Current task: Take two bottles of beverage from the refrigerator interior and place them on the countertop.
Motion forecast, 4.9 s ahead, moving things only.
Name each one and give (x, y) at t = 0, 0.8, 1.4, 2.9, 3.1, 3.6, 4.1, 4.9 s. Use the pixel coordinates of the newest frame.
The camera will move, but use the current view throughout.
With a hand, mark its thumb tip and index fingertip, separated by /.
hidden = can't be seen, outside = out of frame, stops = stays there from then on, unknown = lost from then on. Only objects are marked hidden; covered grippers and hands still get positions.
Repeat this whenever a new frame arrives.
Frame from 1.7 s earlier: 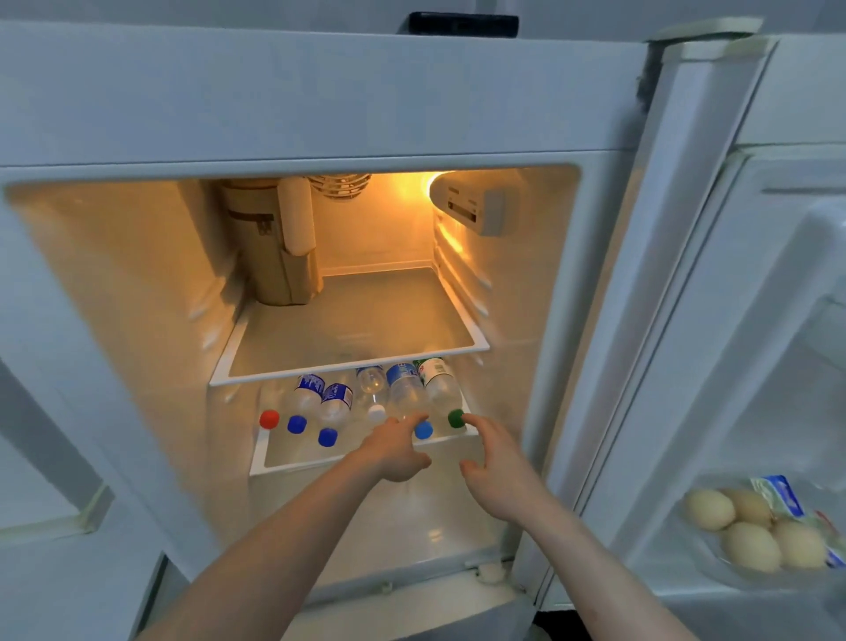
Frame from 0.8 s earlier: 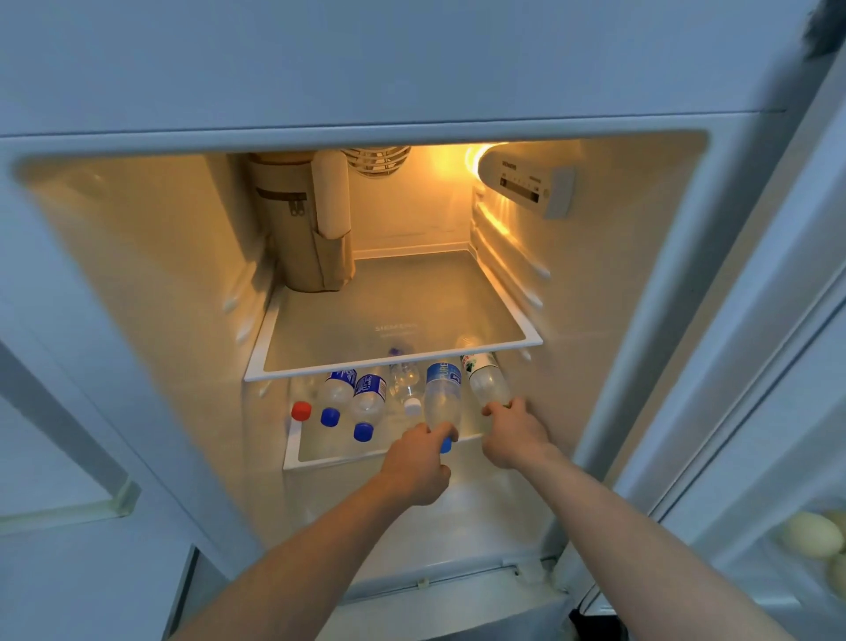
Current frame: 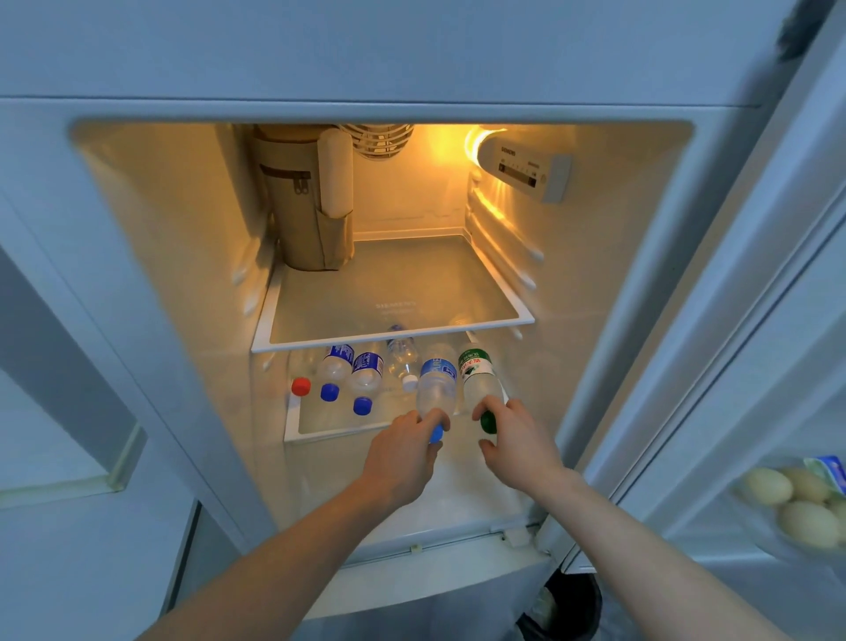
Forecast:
water bottle with light blue cap: (436, 390) (369, 509) (304, 583) hidden hidden hidden hidden hidden
water bottle with green cap: (480, 385) (440, 522) (378, 555) hidden hidden hidden hidden hidden
left hand: (443, 437)/(445, 420) (372, 467)/(371, 455) (302, 541)/(296, 538) unknown
right hand: (483, 437)/(477, 414) (432, 471)/(446, 469) (357, 513)/(368, 498) unknown

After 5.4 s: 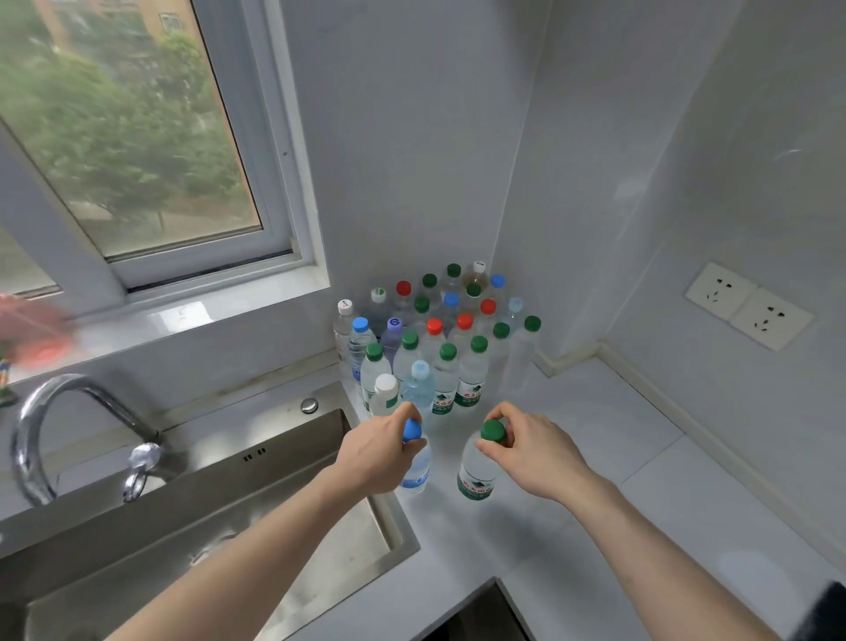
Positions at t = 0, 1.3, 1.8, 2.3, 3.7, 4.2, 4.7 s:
water bottle with light blue cap: (415, 463) (411, 424) (415, 427) (419, 423) (400, 455) hidden hidden
water bottle with green cap: (481, 464) (439, 411) (442, 415) (446, 413) (437, 442) hidden hidden
left hand: (422, 430)/(413, 421) (408, 396)/(395, 391) (411, 399)/(395, 396) (417, 394)/(400, 391) outside/(562, 635) unknown
right hand: (479, 436)/(492, 430) (429, 395)/(434, 383) (434, 403)/(438, 393) (442, 401)/(439, 384) outside unknown

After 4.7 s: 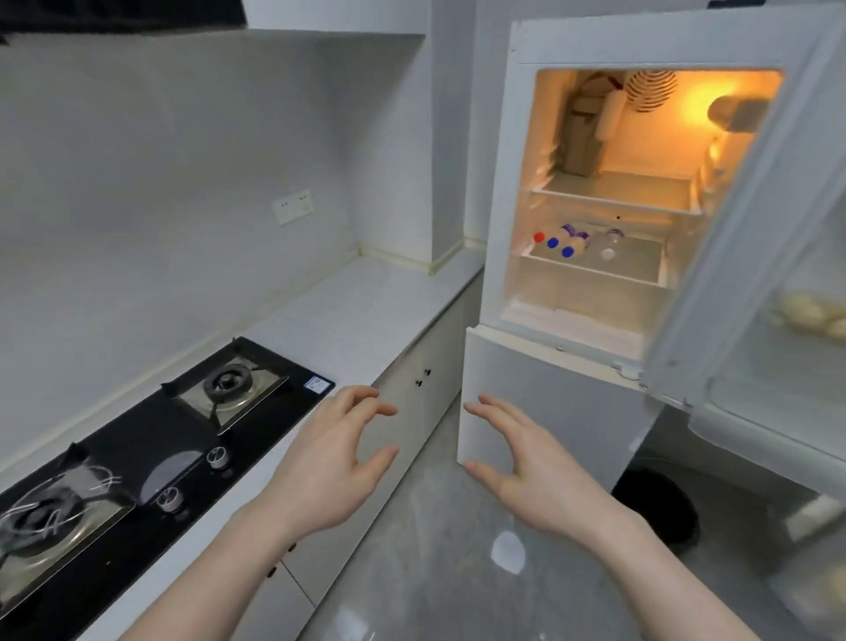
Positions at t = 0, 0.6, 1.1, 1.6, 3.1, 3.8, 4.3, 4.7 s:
small bottle with dark blue cap and label: (575, 246) (575, 246) (575, 246) (575, 246) (585, 235) (585, 235) (551, 235) (485, 263)
water bottle with white cap and blue label: (611, 244) (611, 244) (611, 244) (611, 244) (612, 247) (619, 222) (593, 253) (520, 270)
left hand: (394, 444)/(397, 409) (490, 305)/(495, 286) (515, 264)/(522, 249) (560, 238)/(564, 226) (582, 254)/(590, 245) (583, 233)/(589, 224) (555, 222)/(554, 218) (488, 249)/(485, 247)
right hand: (466, 456)/(466, 399) (549, 324)/(559, 288) (566, 274)/(576, 249) (595, 242)/(604, 225) (599, 264)/(605, 254) (629, 210)/(628, 210) (591, 219)/(599, 226) (517, 252)/(525, 255)

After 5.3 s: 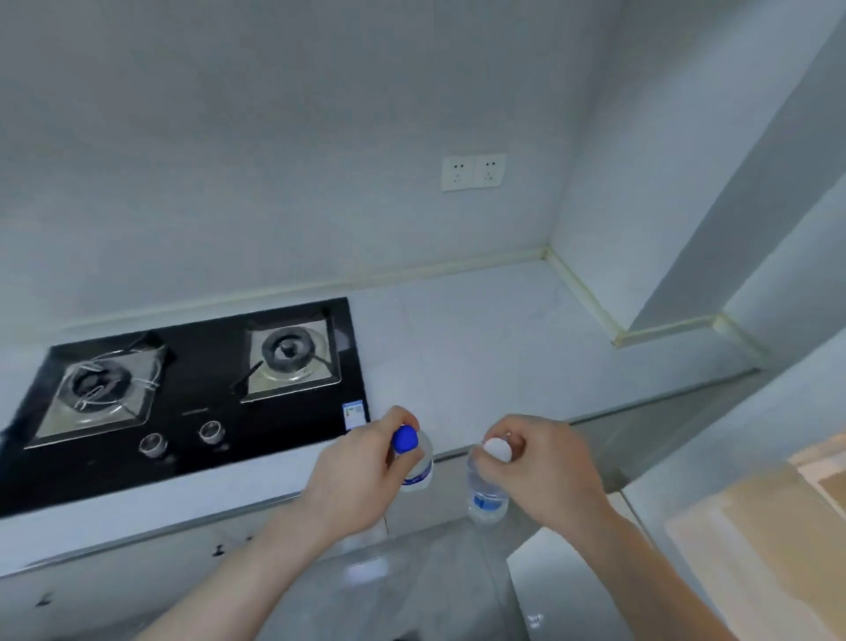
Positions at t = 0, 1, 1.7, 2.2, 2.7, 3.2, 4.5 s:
small bottle with dark blue cap and label: (414, 461) outside outside outside outside outside outside
water bottle with white cap and blue label: (489, 484) outside outside outside outside outside outside
left hand: (417, 444)/(411, 434) outside outside outside outside outside outside
right hand: (483, 456)/(497, 458) outside outside outside outside outside outside

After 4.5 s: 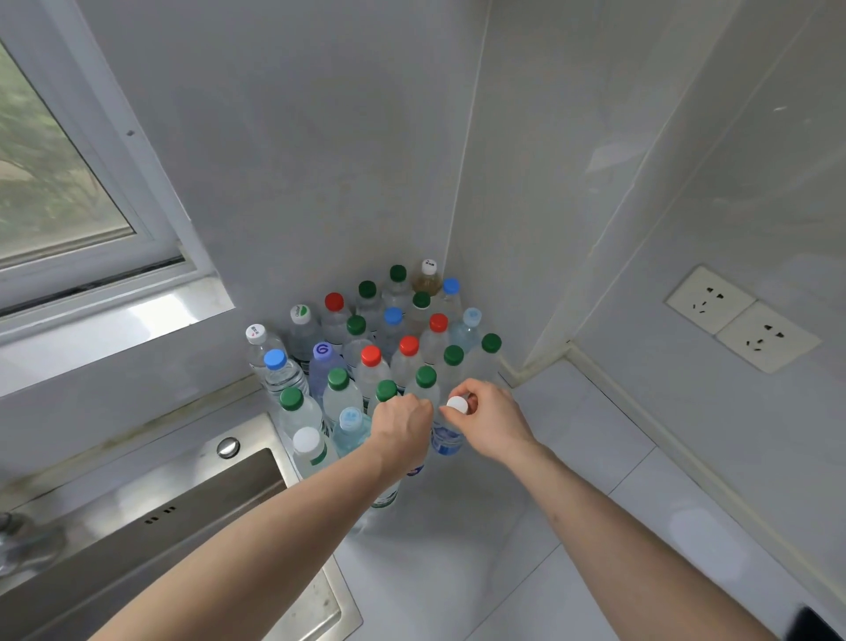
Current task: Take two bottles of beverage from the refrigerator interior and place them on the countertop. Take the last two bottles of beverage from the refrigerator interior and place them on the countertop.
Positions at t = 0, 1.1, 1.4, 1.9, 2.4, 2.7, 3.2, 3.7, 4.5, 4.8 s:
small bottle with dark blue cap and label: (415, 461) (407, 438) (407, 438) hidden hidden hidden hidden hidden hidden hidden
left hand: (415, 425)/(413, 417) (522, 538)/(528, 495) outside/(667, 630) outside unknown
right hand: (442, 407)/(454, 399) (609, 578)/(623, 508) outside outside unknown

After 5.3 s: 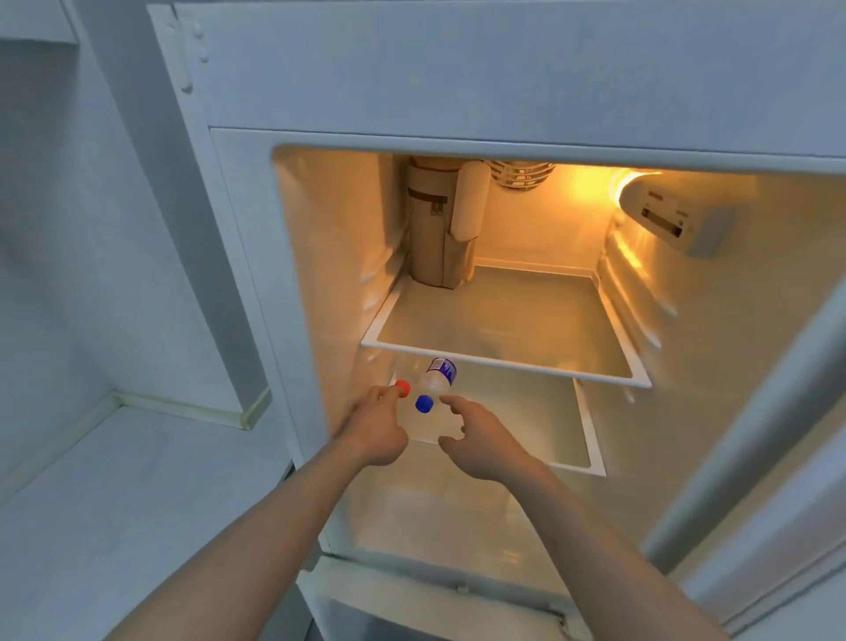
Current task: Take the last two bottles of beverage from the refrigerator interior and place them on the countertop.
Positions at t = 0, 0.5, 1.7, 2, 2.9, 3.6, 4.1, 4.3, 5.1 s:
clear bottle with red cap: (408, 374) (406, 379) (417, 394) (417, 410) (380, 462) outside hidden hidden hidden
small bottle with dark blue cap and label: (435, 382) (434, 386) (486, 403) (476, 408) (465, 440) outside hidden hidden hidden
left hand: (395, 430)/(405, 390) (397, 416)/(407, 393) (416, 446)/(431, 423) (417, 450)/(428, 433) (397, 443)/(387, 442) outside unknown
right hand: (440, 435)/(442, 393) (436, 427)/(419, 389) (493, 427)/(506, 419) (486, 434)/(500, 418) (470, 419)/(473, 416) outside unknown

